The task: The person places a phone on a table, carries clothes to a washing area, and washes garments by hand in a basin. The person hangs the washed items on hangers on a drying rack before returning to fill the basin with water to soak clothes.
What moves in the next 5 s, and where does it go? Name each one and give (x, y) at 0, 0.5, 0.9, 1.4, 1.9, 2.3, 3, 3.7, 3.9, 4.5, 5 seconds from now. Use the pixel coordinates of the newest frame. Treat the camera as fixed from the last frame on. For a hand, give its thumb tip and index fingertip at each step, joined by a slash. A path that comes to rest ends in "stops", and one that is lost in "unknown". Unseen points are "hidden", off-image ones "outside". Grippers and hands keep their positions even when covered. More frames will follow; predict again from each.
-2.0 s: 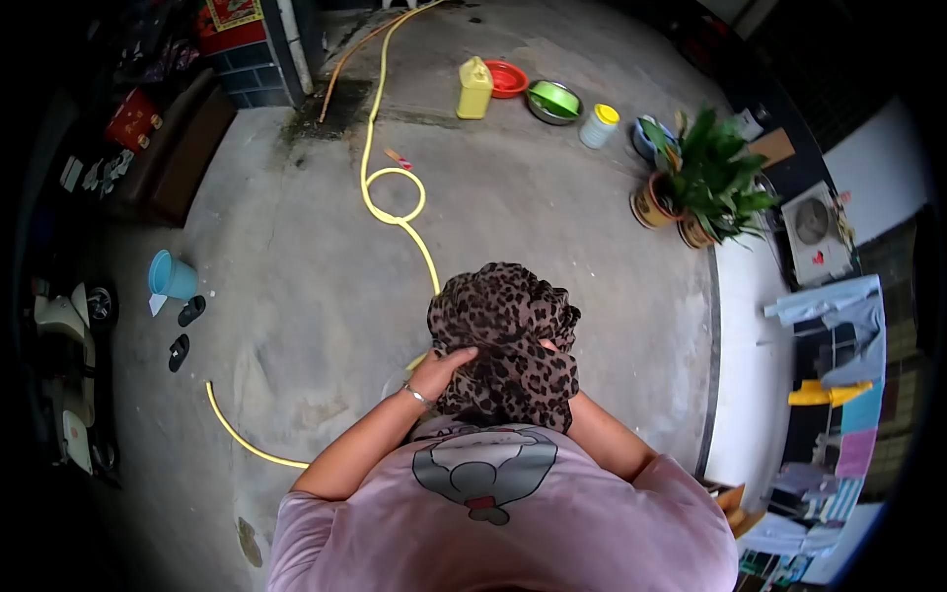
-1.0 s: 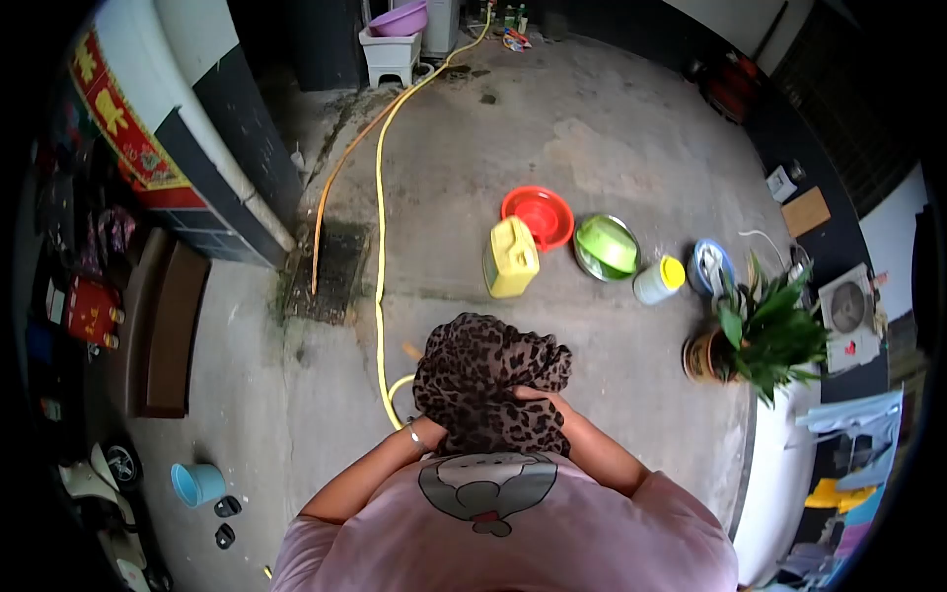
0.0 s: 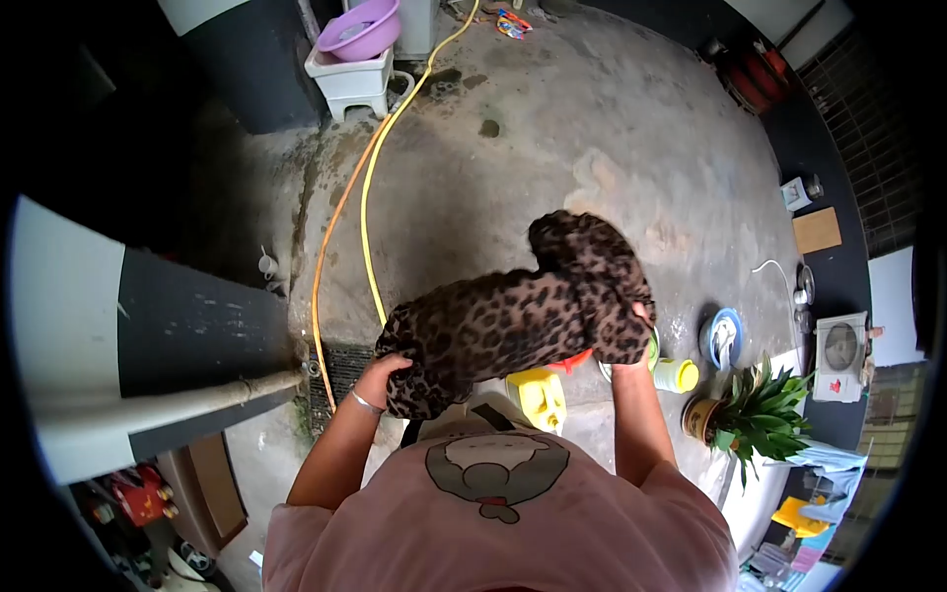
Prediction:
leopard-print garment with large spots: (459, 337) (424, 107) (422, 29) outside outside outside outside outside outside outside outside
leopard-print garment with small spots: (599, 281) (623, 92) outside outside outside outside outside stops
left hand: (402, 361)/(421, 343) (402, 95)/(419, 97) (400, 22)/(413, 24) outside outside outside outside outside outside outside outside
right hand: (637, 304)/(617, 276) (645, 89)/(639, 94) outside outside outside outside outside outside outside outside outside

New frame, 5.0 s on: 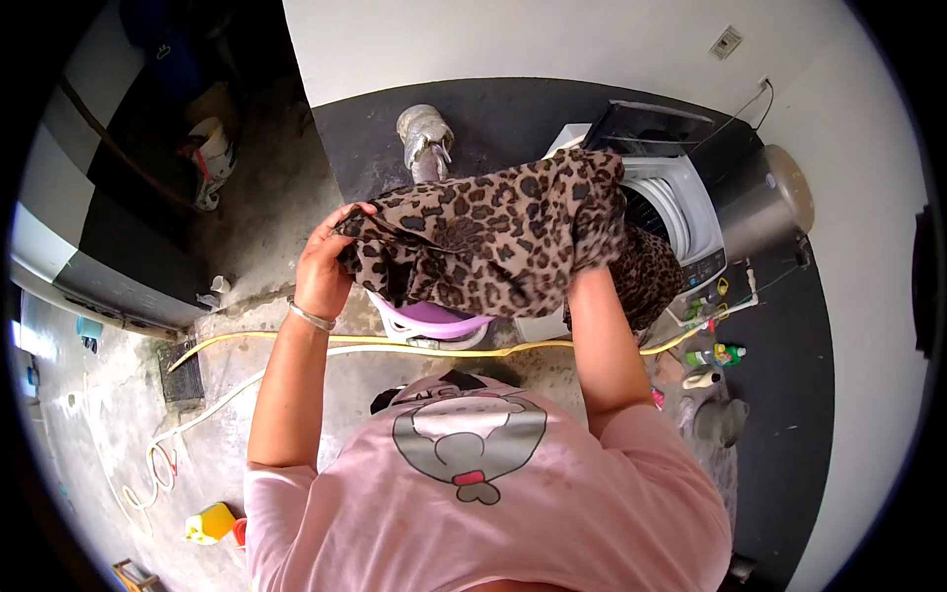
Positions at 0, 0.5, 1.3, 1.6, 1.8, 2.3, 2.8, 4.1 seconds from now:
leopard-print garment with large spots: (485, 237) (444, 251) (408, 270) (374, 259) (392, 241) (479, 259) (446, 283) (453, 251)
left hand: (353, 238)/(370, 208) (303, 220)/(315, 200) (402, 203)/(410, 210) (259, 202)/(274, 175) (257, 207)/(274, 181) (453, 309)/(432, 251) (403, 238)/(402, 226) (402, 257)/(397, 248)
right hand: (597, 185)/(572, 164) (618, 163)/(613, 148) (450, 248)/(451, 228) (498, 229)/(494, 218) (525, 198)/(513, 195) (512, 176)/(484, 180) (492, 235)/(483, 220) (550, 198)/(557, 190)

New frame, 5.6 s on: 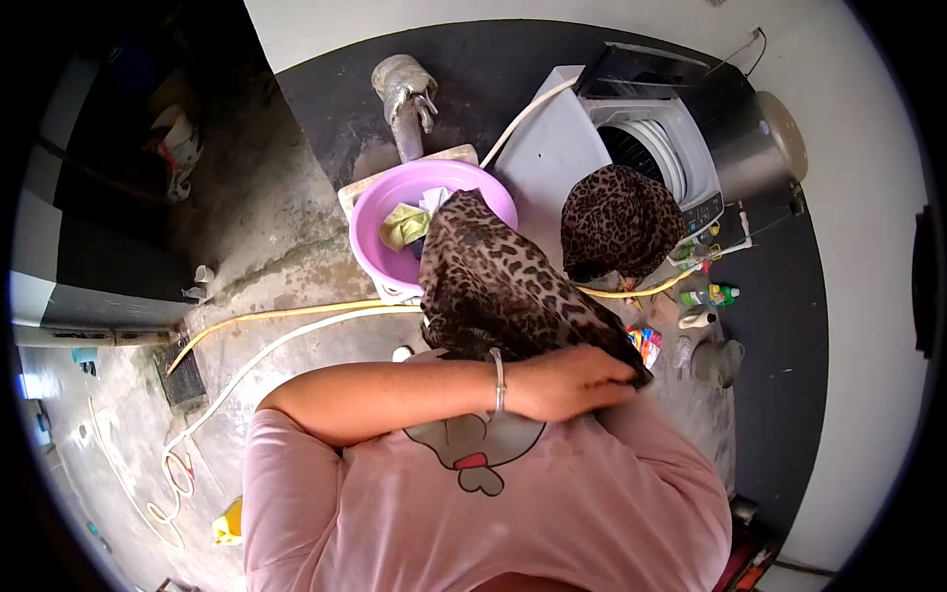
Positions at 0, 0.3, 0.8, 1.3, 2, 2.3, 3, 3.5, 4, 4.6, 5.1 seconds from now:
leopard-print garment with large spots: (511, 293) (529, 283) (492, 234) (467, 259) (658, 222) (618, 225) (620, 235) stops
blue and navy garment: (419, 246) (419, 246) (419, 246) (419, 246) (419, 246) (419, 246) (419, 246) (444, 237) (441, 215) (432, 232) (443, 236)
left hand: (630, 395)/(609, 393) (604, 412)/(626, 402) (311, 162)/(306, 159) (458, 255)/(465, 236) (480, 242)/(481, 240) (430, 254)/(433, 254) (403, 244)/(398, 239) (403, 242)/(402, 224) (436, 234)/(426, 226) (406, 226)/(401, 226) (440, 236)/(433, 231)
right hand: (480, 250)/(473, 238) (488, 240)/(480, 228) (628, 219)/(604, 200) (547, 266)/(537, 210) (689, 185)/(694, 196) (650, 211)/(665, 201) (454, 243)/(460, 233) (439, 264)/(446, 256) (440, 224)/(433, 240) (449, 223)/(457, 218) (432, 233)/(437, 223)

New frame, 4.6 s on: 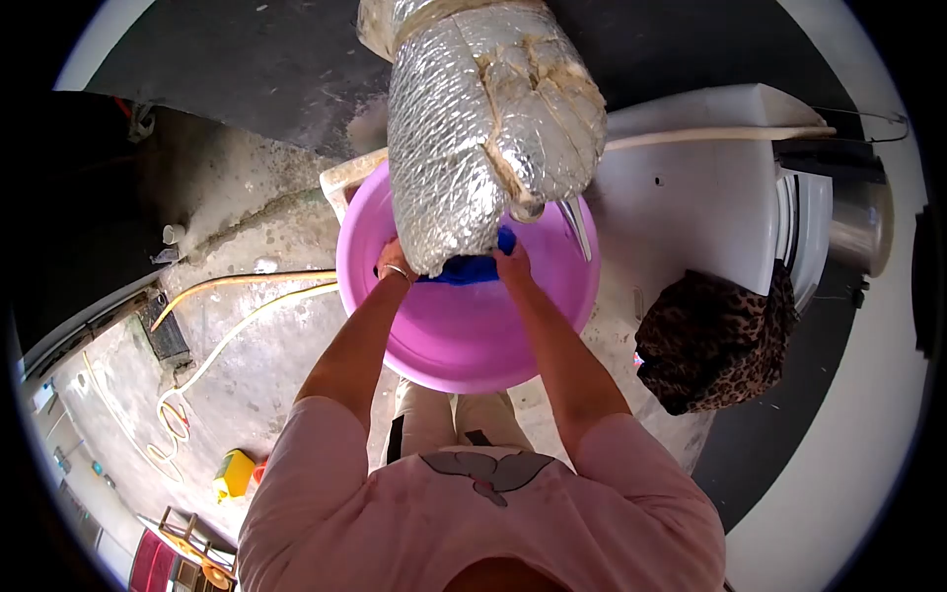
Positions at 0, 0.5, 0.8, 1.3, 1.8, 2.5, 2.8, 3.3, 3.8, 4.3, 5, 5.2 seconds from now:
blue and navy garment: (468, 266) (487, 292) (500, 309) (491, 277) (510, 257) (510, 257) (510, 257) (510, 257) (510, 257) (510, 257) (485, 257) (482, 253)
yellow-green garment: hidden hidden hidden (439, 278) hidden hidden hidden hidden hidden hidden (446, 266) (427, 257)
left hand: (427, 248)/(419, 241) (479, 281)/(469, 259) (503, 276)/(496, 271) (447, 250)/(444, 234) (444, 258)/(440, 244) (421, 245)/(413, 227) (472, 260)/(466, 247) (493, 260)/(483, 264) (442, 265)/(441, 261) (449, 248)/(442, 247) (438, 237)/(431, 226) (456, 231)/(467, 229)
right hand: (494, 248)/(506, 235) (465, 253)/(474, 232) (481, 245)/(473, 240) (484, 237)/(484, 227) (466, 261)/(459, 270) (464, 262)/(475, 243) (468, 252)/(466, 247) (490, 244)/(473, 239) (455, 290)/(453, 267) (452, 252)/(438, 252) (469, 237)/(466, 233) (496, 235)/(482, 244)

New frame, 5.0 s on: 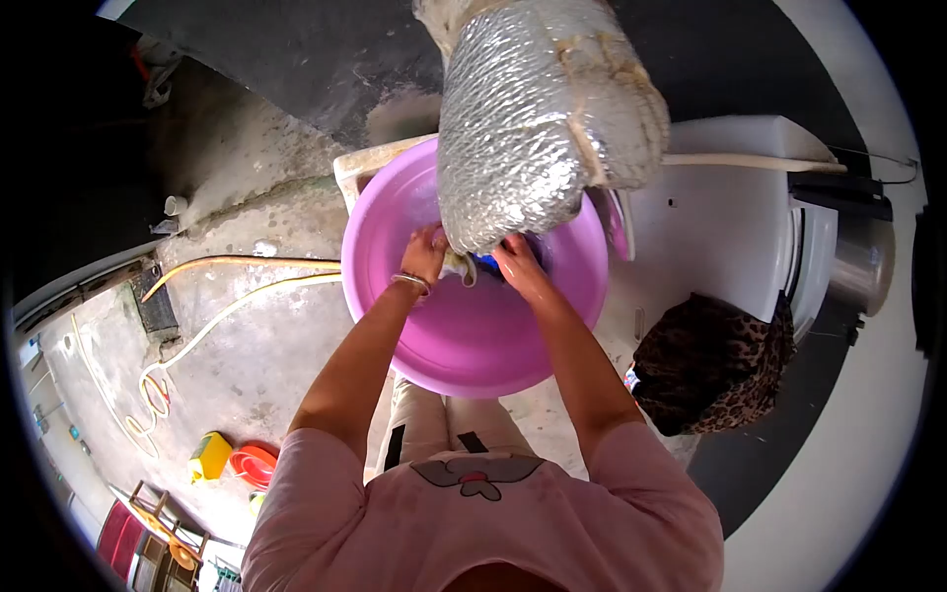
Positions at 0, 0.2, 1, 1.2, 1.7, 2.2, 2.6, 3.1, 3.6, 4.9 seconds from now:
blue and navy garment: (496, 260) (494, 255) (507, 281) (510, 267) (513, 273) (517, 278) (513, 267) (510, 275) (506, 284) hidden
yellow-green garment: (457, 265) (442, 253) (447, 266) (447, 266) hidden hidden hidden hidden hidden hidden
left hand: (450, 236)/(442, 224) (470, 231)/(480, 231) (510, 260)/(500, 243) (541, 312)/(523, 293) (437, 253)/(425, 236) (545, 308)/(549, 287) (515, 255)/(505, 235) (443, 236)/(429, 229) (544, 304)/(536, 292) (517, 254)/(520, 246)
right hand: (483, 237)/(480, 234) (515, 237)/(498, 245) (516, 254)/(495, 249) (524, 233)/(501, 241) (483, 263)/(499, 242) (516, 232)/(497, 234) (507, 235)/(492, 235) (493, 249)/(502, 235) (508, 256)/(496, 254) (498, 239)/(487, 243)

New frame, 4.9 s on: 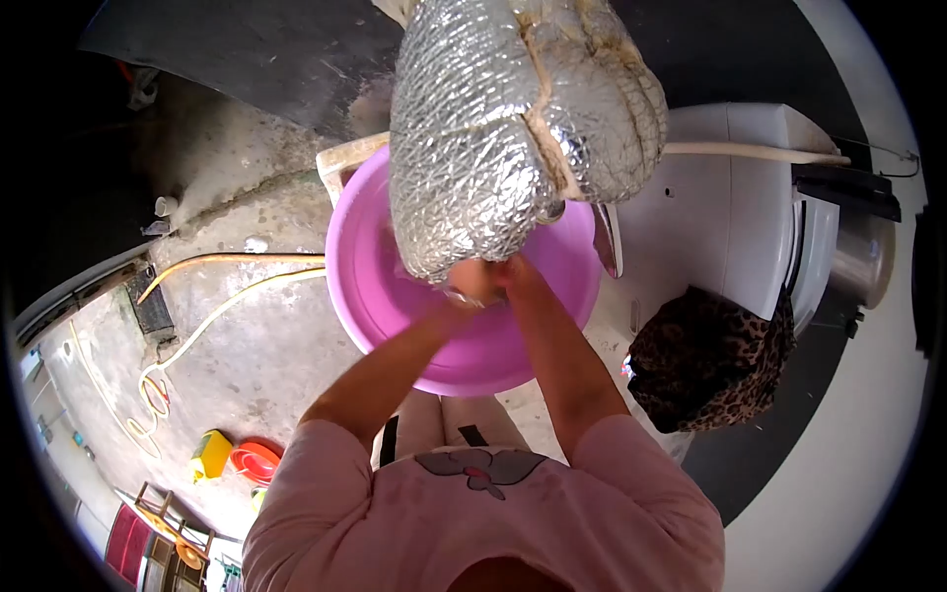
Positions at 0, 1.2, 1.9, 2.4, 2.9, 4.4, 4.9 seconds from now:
blue and navy garment: hidden hidden hidden (481, 288) hidden (456, 300) hidden
left hand: (504, 248)/(508, 240) (519, 280)/(510, 268) (457, 259)/(453, 243) (478, 218)/(464, 220) (421, 253)/(419, 250) (535, 298)/(531, 281) (432, 260)/(430, 248)
right hand: (487, 232)/(475, 236) (507, 248)/(488, 243) (475, 250)/(480, 238) (480, 230)/(478, 221) (479, 257)/(488, 236) (501, 232)/(487, 224) (469, 261)/(478, 243)

